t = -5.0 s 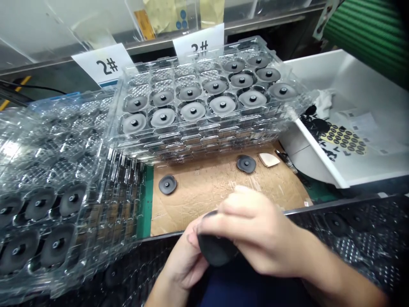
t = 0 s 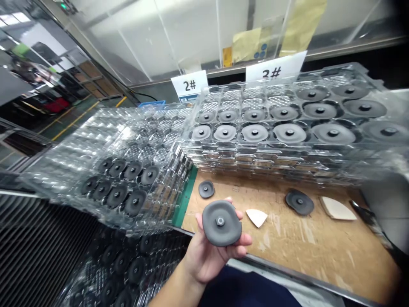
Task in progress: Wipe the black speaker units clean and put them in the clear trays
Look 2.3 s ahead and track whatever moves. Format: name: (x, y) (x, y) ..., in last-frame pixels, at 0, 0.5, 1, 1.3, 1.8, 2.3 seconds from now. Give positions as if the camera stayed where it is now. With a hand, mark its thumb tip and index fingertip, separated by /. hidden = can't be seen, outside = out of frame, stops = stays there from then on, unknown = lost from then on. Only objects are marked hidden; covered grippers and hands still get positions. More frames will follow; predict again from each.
black round speaker unit: (221, 223) (241, 238) outside outside hidden hidden
left hand: (199, 215)/(226, 202) (251, 259)/(210, 217) outside/(231, 241) unknown

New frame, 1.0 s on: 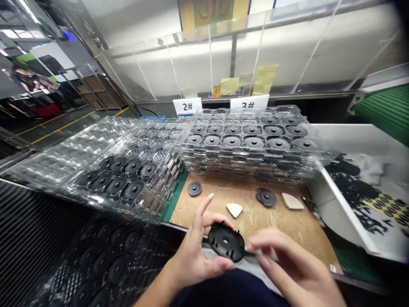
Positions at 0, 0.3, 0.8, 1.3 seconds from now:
black round speaker unit: (226, 241) (223, 281) outside outside
left hand: (231, 267)/(209, 197) outside/(217, 216) outside/(223, 240) outside/(234, 261)
right hand: (253, 259)/(247, 245) (235, 295)/(230, 279) outside outside

